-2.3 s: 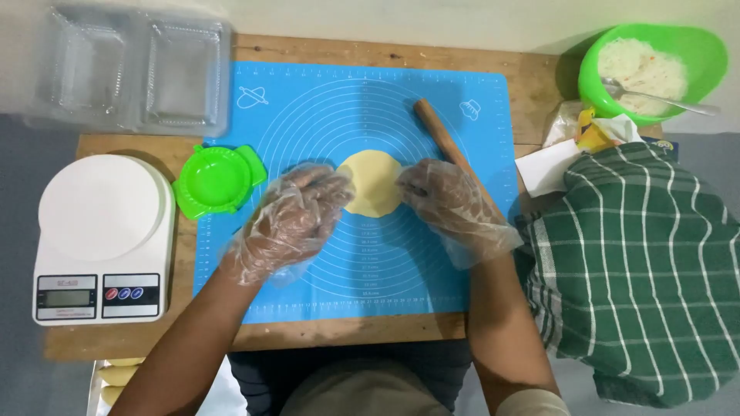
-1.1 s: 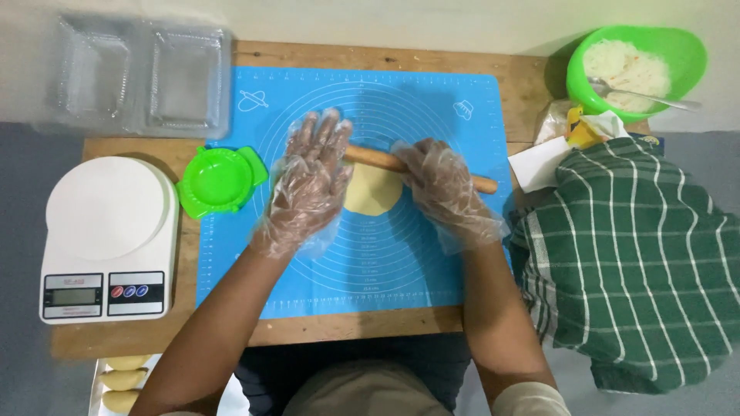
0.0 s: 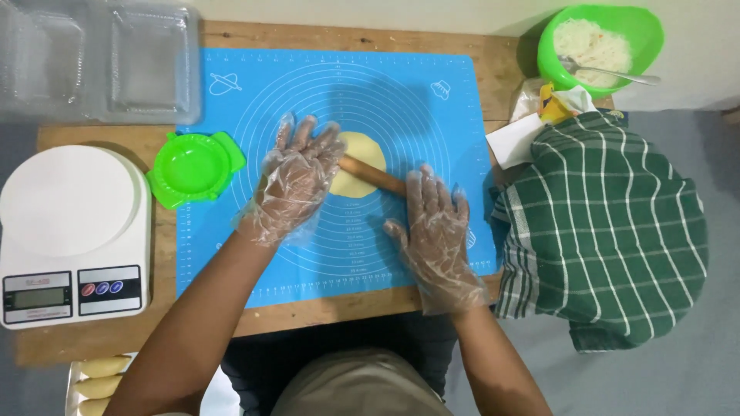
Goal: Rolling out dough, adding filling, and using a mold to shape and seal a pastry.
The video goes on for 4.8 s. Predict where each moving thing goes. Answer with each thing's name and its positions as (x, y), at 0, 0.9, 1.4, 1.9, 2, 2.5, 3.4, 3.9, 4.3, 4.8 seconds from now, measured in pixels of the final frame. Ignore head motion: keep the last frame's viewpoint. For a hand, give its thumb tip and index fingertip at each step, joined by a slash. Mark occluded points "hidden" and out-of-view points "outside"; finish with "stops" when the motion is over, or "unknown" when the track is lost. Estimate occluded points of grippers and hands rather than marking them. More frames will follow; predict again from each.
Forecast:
wooden rolling pin: (383, 180) (382, 171) (378, 192) (385, 171) (385, 171) (379, 201) (368, 198) (349, 172) (351, 191) (371, 176)
left hand: (320, 158)/(330, 139) (330, 160)/(338, 148) (310, 162)/(323, 164) (344, 168)/(338, 145) (360, 163)/(350, 129) (325, 188)/(334, 162) (311, 184)/(308, 155) (303, 175)/(303, 157) (291, 213)/(302, 189) (329, 181)/(327, 162)
right hand: (386, 222)/(413, 171) (415, 195)/(417, 161) (385, 244)/(409, 195) (419, 192)/(420, 172) (410, 199)/(422, 165) (381, 255)/(410, 203) (396, 230)/(404, 186) (393, 175)/(384, 154) (388, 217)/(389, 168) (405, 186)/(408, 160)

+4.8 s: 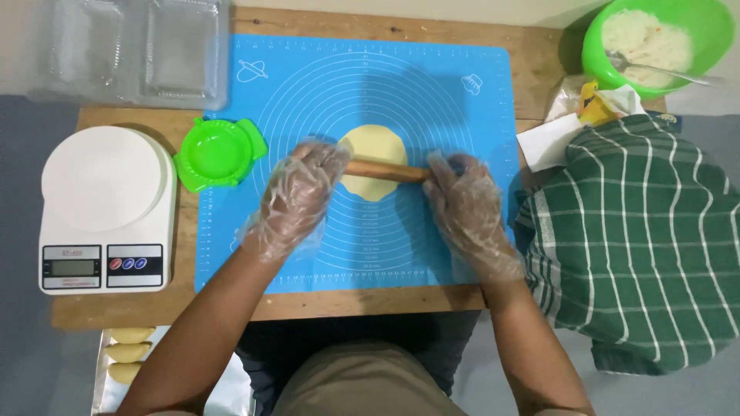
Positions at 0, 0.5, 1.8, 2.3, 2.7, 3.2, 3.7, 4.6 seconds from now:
wooden rolling pin: (391, 172) (397, 188) (400, 149) (400, 182) (382, 179) (379, 143) (383, 129) (380, 163)
left hand: (349, 174)/(347, 155) (336, 177)/(345, 154) (360, 152)/(361, 116) (340, 172)/(354, 151) (335, 190)/(335, 162) (348, 98)/(346, 56) (367, 66)/(367, 27) (342, 179)/(338, 148)
right hand: (425, 184)/(430, 158) (417, 220)/(432, 179) (434, 149)/(442, 120) (418, 221)/(442, 175) (421, 196)/(424, 163) (411, 133)/(423, 101) (425, 127)/(442, 98) (424, 166)/(420, 141)

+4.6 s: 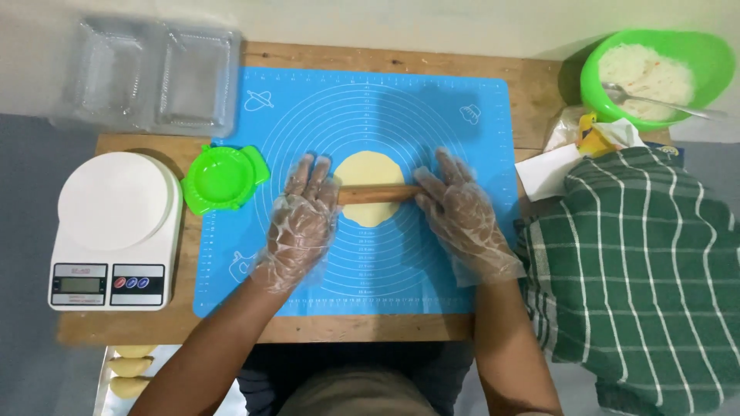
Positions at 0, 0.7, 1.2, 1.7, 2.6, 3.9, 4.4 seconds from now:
wooden rolling pin: (378, 193) (380, 175) (388, 205) (379, 226) (438, 168) (430, 172) (429, 173)
left hand: (340, 208)/(337, 178) (356, 187)/(360, 152) (344, 206)/(358, 180) (308, 211)/(324, 192) (364, 229)/(366, 213) (363, 223)/(358, 215) (364, 212)/(365, 197)
right hand: (421, 198)/(418, 172) (409, 158)/(414, 125) (405, 250)/(425, 202) (410, 271)/(414, 238) (460, 198)/(463, 176) stops

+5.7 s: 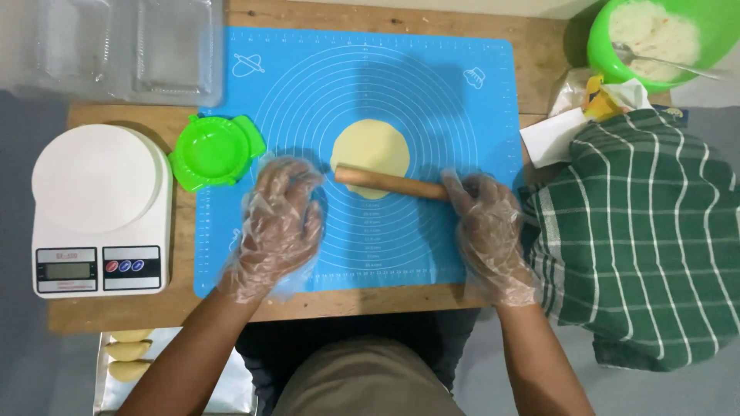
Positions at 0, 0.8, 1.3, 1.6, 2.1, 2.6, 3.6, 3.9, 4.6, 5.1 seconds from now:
wooden rolling pin: (414, 187) (413, 192) (413, 209) (413, 184) (415, 194) (401, 202) (387, 176) (383, 165) (376, 197) (386, 145)
left hand: (314, 200)/(323, 181) (343, 196)/(353, 165) (340, 197)/(347, 172) (353, 152)/(371, 127) (358, 175)/(374, 149) (343, 187)/(350, 153) (332, 166)/(329, 134) (337, 151)/(334, 109) (323, 205)/(330, 186) (333, 164)/(338, 130)
right hand: (469, 203)/(447, 178) (457, 212)/(446, 177) (460, 229)/(439, 203) (449, 190)/(458, 160) (442, 217)/(463, 177) (436, 219)/(441, 184) (432, 193)/(433, 167) (416, 182)/(426, 142) (430, 220)/(427, 184) (426, 129)/(431, 99)

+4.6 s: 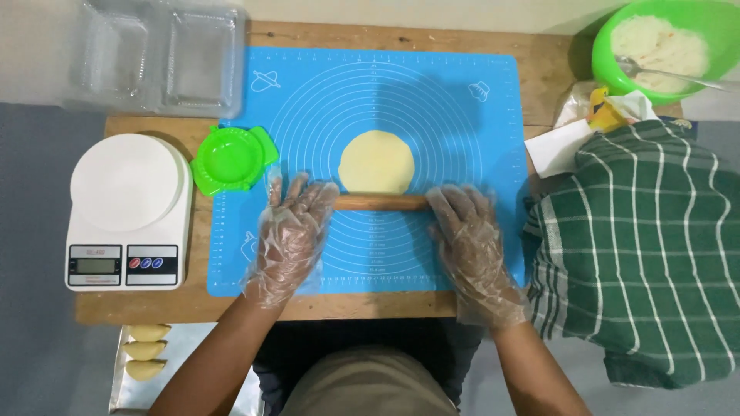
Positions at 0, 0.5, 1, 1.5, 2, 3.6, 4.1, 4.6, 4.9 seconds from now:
wooden rolling pin: (382, 202) (391, 153) (391, 151) (395, 189) (400, 156) (384, 172) (390, 129) (389, 109) (445, 92)
left hand: (331, 210)/(338, 191) (341, 170)/(346, 139) (355, 163)/(362, 129) (343, 184)/(355, 165) (368, 135)/(369, 101) (347, 175)/(346, 141) (298, 49)/(312, 52) (333, 80)/(332, 74) (368, 134)/(368, 121)
right hand: (433, 225)/(430, 190) (430, 138)/(436, 110) (420, 137)/(428, 106) (414, 236)/(434, 190) (433, 159)/(444, 126) (417, 170)/(419, 139) (430, 106)/(442, 91) (422, 123)/(414, 100) (462, 112)/(465, 96)

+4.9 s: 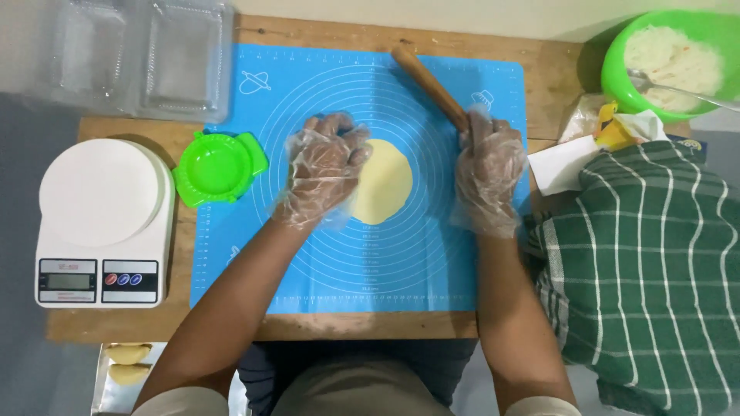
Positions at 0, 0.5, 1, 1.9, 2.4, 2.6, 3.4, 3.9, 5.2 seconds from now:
round pale yellow dough sheet: (373, 181) (378, 178) (373, 184) (405, 195) (463, 164) (454, 172) (402, 179) (390, 192) (385, 179)
wooden rolling pin: (447, 107) (461, 115) (467, 123) stops
green plastic pastry mold: (219, 166) (219, 166) (219, 166) (221, 165) (357, 168) (377, 175) stops
left hand: (363, 151)/(364, 136) (364, 128)/(353, 128) (375, 150)/(377, 141) (258, 187)/(236, 179) (379, 188)/(367, 164) (414, 197)/(400, 140) (396, 161)/(370, 163) (375, 173)/(371, 168) (382, 154)/(377, 155)
right hand: (465, 130)/(469, 113) (474, 134)/(479, 119) (401, 160)/(416, 123) (408, 172)/(410, 163) (475, 146)/(476, 133) (463, 154)/(461, 144) (421, 184)/(421, 174) (418, 175)/(409, 163) (409, 167)/(406, 156)

